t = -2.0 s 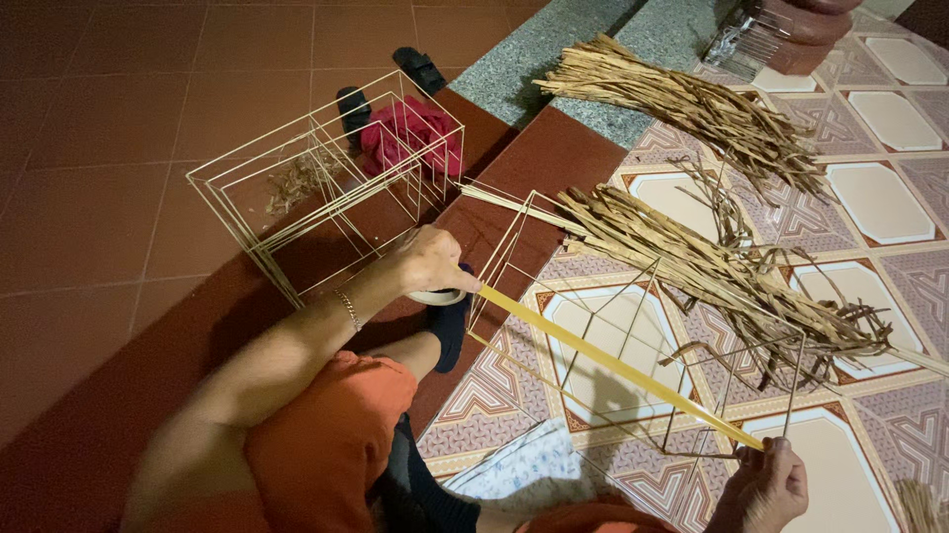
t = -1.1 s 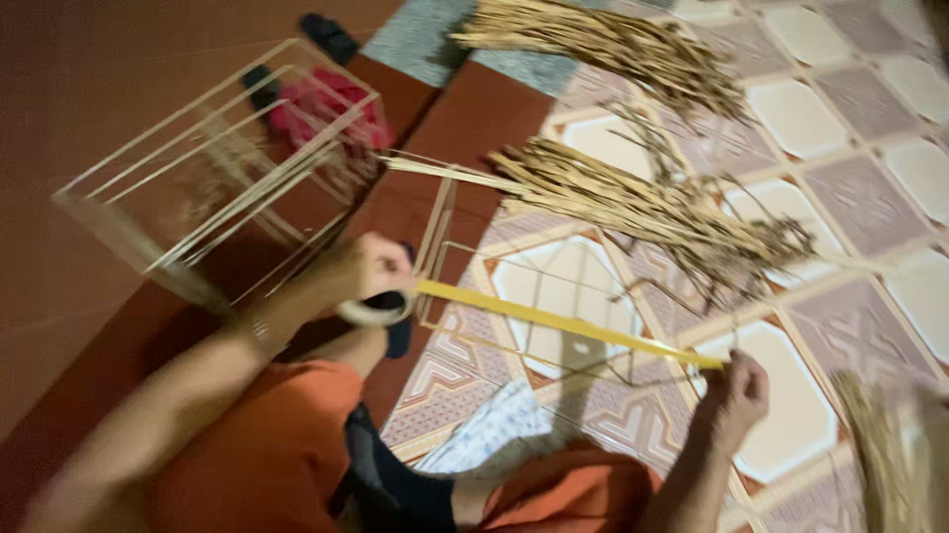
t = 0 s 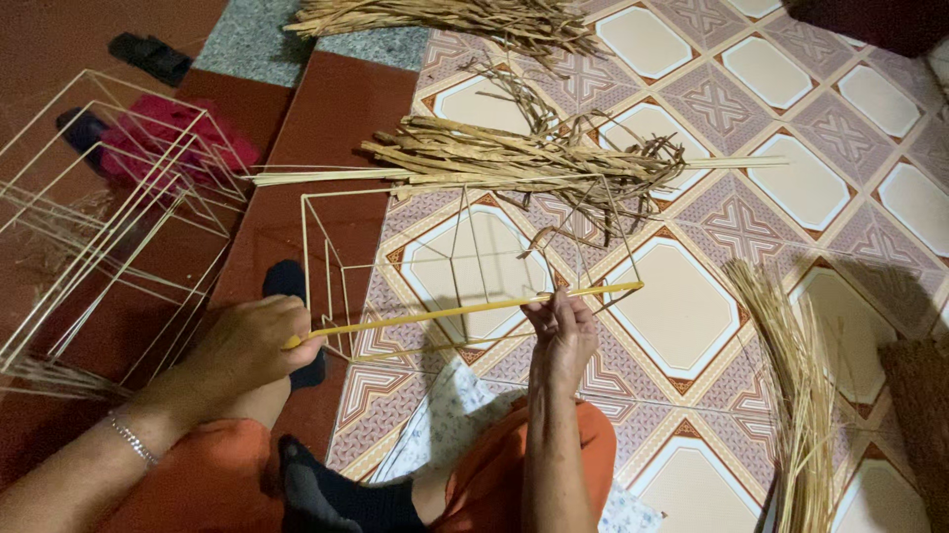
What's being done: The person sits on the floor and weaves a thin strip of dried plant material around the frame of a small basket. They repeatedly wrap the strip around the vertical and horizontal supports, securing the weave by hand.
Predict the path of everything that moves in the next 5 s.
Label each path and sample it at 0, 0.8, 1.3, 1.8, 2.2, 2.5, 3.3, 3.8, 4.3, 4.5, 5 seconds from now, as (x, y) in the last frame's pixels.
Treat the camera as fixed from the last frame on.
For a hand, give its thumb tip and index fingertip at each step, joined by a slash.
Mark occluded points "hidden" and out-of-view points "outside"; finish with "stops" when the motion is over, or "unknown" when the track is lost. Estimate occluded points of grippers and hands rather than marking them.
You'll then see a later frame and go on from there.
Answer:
rectangular wire basket frame: (466, 271) (471, 273) (473, 270) (476, 266) (478, 263) (478, 256) (490, 269) stops
roll of yellow tape: (288, 345) (305, 355) (306, 353) (311, 351) (322, 356) (328, 358) (345, 366) (331, 385) stops
left hand: (316, 341)/(291, 337) (333, 354)/(312, 346) (335, 348)/(306, 349) (336, 347)/(309, 347) (336, 330)/(321, 334) (335, 325)/(332, 310) (379, 363)/(371, 357) (372, 350)/(367, 348) (374, 347)/(365, 350) (375, 344)/(388, 340) (372, 349)/(358, 351)
right hand: (567, 293)/(559, 298) (615, 281)/(601, 269) (594, 285)/(587, 283) (532, 298)/(529, 284) (528, 294)/(533, 282) (529, 293)/(531, 286) (515, 307)/(528, 291) (494, 307)/(487, 299) (466, 313)/(454, 306) (409, 332)/(405, 323) (483, 306)/(468, 297)

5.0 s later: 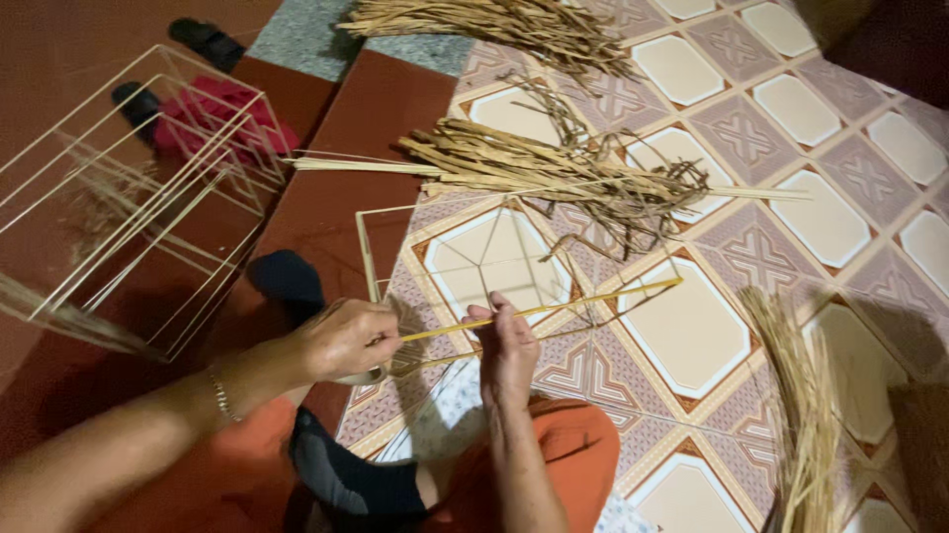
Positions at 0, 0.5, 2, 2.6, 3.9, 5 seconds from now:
rectangular wire basket frame: (513, 275) (484, 271) (495, 267) (478, 269) (490, 244) (525, 220)
roll of yellow tape: (360, 370) (324, 348) hidden (294, 312) (429, 179) (423, 203)
left hand: (398, 342)/(384, 341) (348, 323)/(338, 323) (358, 306)/(359, 304) (323, 319)/(319, 313) (382, 211)/(421, 199) (422, 153)/(414, 180)
right hand: (507, 311)/(492, 301) (594, 302)/(585, 288) (406, 321)/(394, 299) (349, 320)/(350, 314) (546, 140)/(548, 163) (651, 247)/(646, 263)

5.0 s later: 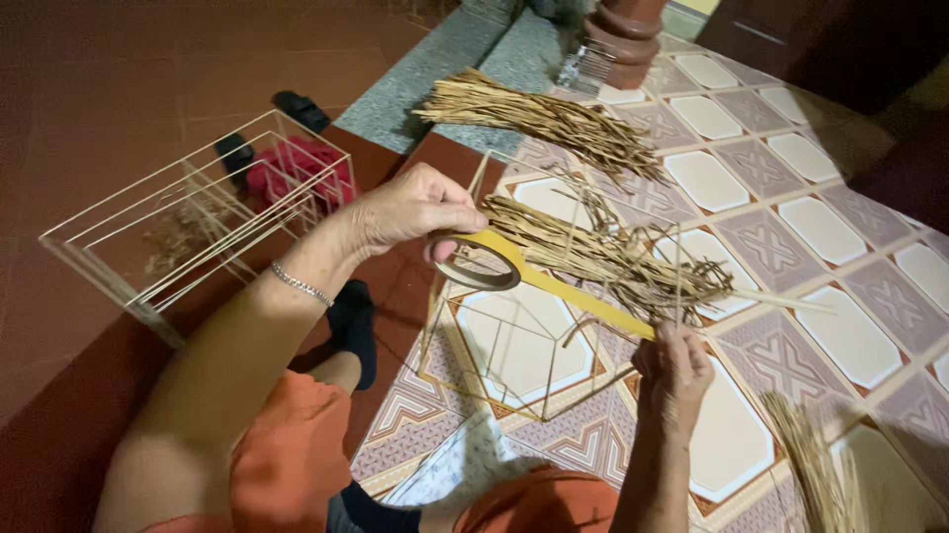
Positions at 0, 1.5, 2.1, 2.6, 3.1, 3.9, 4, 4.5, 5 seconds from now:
roll of yellow tape: (477, 259) (445, 276) (461, 294) (474, 310) (474, 310) hidden hidden hidden (485, 313)
left hand: (484, 220)/(473, 240) (471, 274)/(465, 268) (488, 298)/(477, 287) (501, 314)/(488, 307) (498, 313)/(486, 306) (523, 332)/(514, 322) (523, 331)/(513, 319) (520, 327)/(515, 318) (516, 324)/(508, 313)
right hand: (669, 327)/(663, 342) (615, 309)/(624, 303) (674, 292)/(686, 290) (572, 302)/(580, 288) (622, 286)/(623, 277) (591, 304)/(564, 295) (591, 297)/(564, 297) (571, 303)/(557, 310) (554, 294)/(533, 292)

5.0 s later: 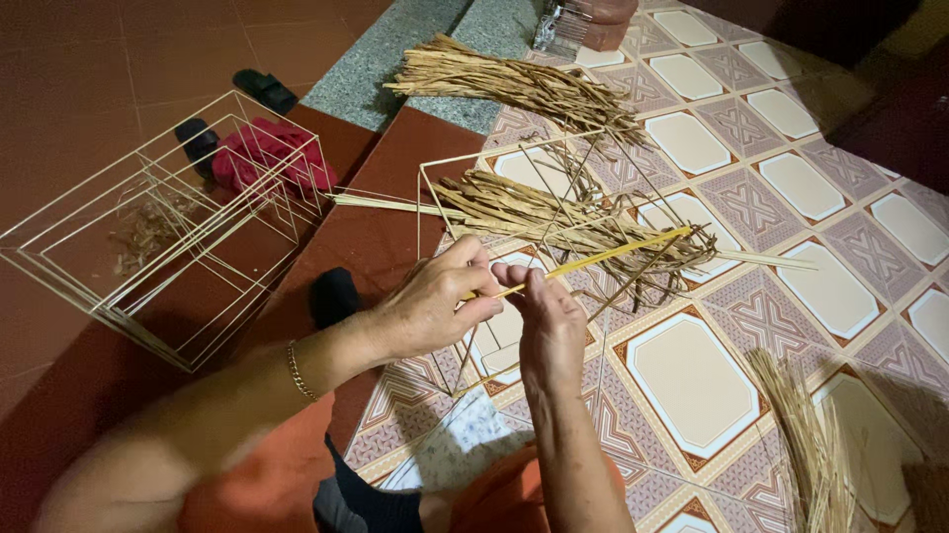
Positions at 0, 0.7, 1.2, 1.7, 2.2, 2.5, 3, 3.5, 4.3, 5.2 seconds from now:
roll of yellow tape: (467, 298) (456, 299) (458, 303) (459, 307) (461, 310) (466, 316) (550, 328) (499, 273) (431, 251) (390, 253)
left hand: (500, 307)/(491, 296) (495, 306)/(483, 303) (486, 305)/(475, 307) (497, 307)/(501, 287) (429, 315)/(482, 249) (442, 338)/(435, 316) (527, 328)/(539, 315) (512, 250)/(490, 261) (475, 258)/(438, 232) (457, 274)/(456, 277)
right hand: (538, 273)/(517, 272) (636, 240)/(615, 248) (676, 222)/(661, 227) (666, 239)/(626, 245) (521, 292)/(506, 292) (551, 291)/(530, 293) (618, 306)/(598, 313) (624, 320)/(610, 329) (621, 322)/(610, 328) (636, 319)/(620, 337)

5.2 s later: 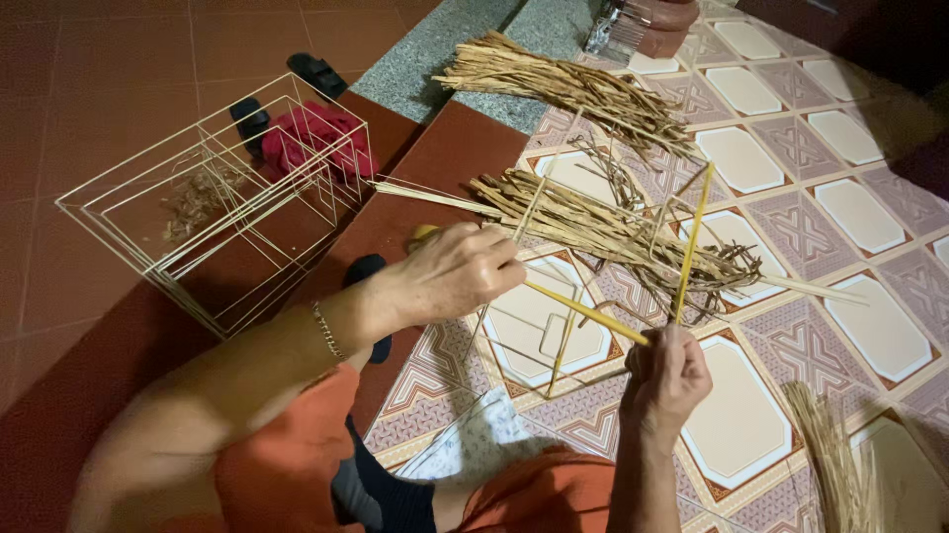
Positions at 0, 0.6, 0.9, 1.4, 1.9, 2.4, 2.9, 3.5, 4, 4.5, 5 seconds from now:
rectangular wire basket frame: (593, 255) (560, 218) (578, 226) (558, 216) (554, 218) (505, 215) (497, 214) (547, 235) (544, 239) (563, 256) (564, 255)
roll of yellow tape: (433, 244) hidden hidden hidden (484, 280) (478, 254) (499, 279) (571, 335) (578, 316) (504, 264) (392, 211)
left hand: (496, 272)/(495, 274) (512, 301)/(505, 288) (536, 311)/(521, 299) (524, 306)/(510, 295) (522, 295)/(516, 287) (504, 241)/(496, 237) (542, 272)/(546, 252) (553, 369)/(556, 354) (590, 339)/(578, 318) (509, 244)/(494, 264) (424, 208)/(400, 204)
right hand: (675, 334)/(657, 351) (661, 318)/(639, 322) (619, 327)/(623, 314) (625, 335)/(634, 323) (617, 338)/(617, 332) (620, 287)/(632, 276) (567, 257)/(551, 243) (654, 282)/(632, 286) (641, 319)/(631, 316) (681, 325)/(667, 334) (685, 326)/(676, 336)

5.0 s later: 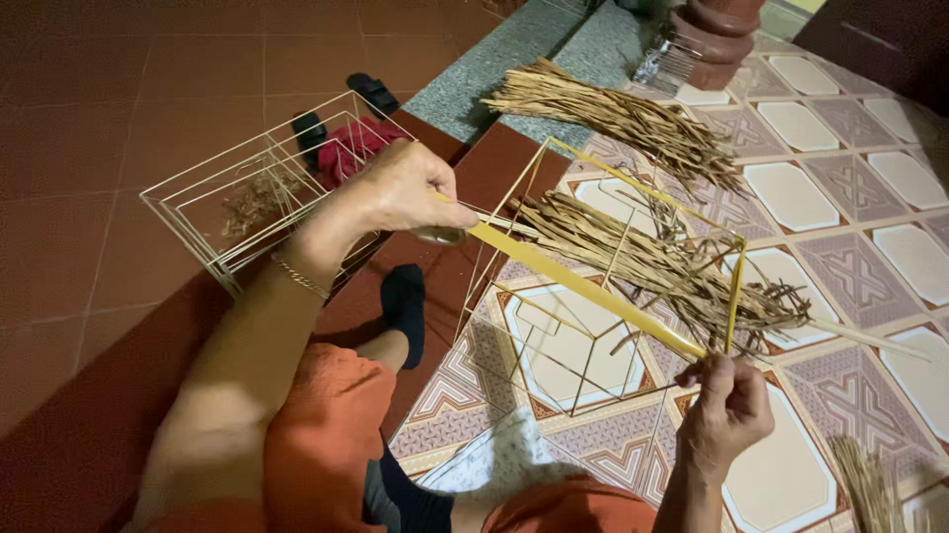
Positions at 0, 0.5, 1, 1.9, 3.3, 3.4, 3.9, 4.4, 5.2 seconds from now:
rectangular wire basket frame: (601, 278) (605, 277) (594, 274) (600, 274) (613, 282) (606, 279) (602, 282) (600, 284) (567, 280)
roll of yellow tape: (440, 222) (448, 215) hidden hidden hidden hidden (464, 285) (465, 312) (667, 264)
left hand: (471, 221)/(448, 217) (476, 226)/(463, 215) (494, 250)/(487, 243) (502, 260)/(491, 254) (525, 288)/(522, 274) (518, 294)/(534, 256) (489, 274)/(494, 274) (499, 291)/(500, 289) (626, 281)/(641, 261)
right hand: (722, 359)/(711, 368) (726, 361)/(713, 373) (720, 355)/(739, 354) (664, 330)/(689, 330) (535, 293)/(549, 295) (530, 293)/(526, 282) (534, 296)/(524, 280) (504, 285)/(525, 286) (758, 281)/(749, 295)

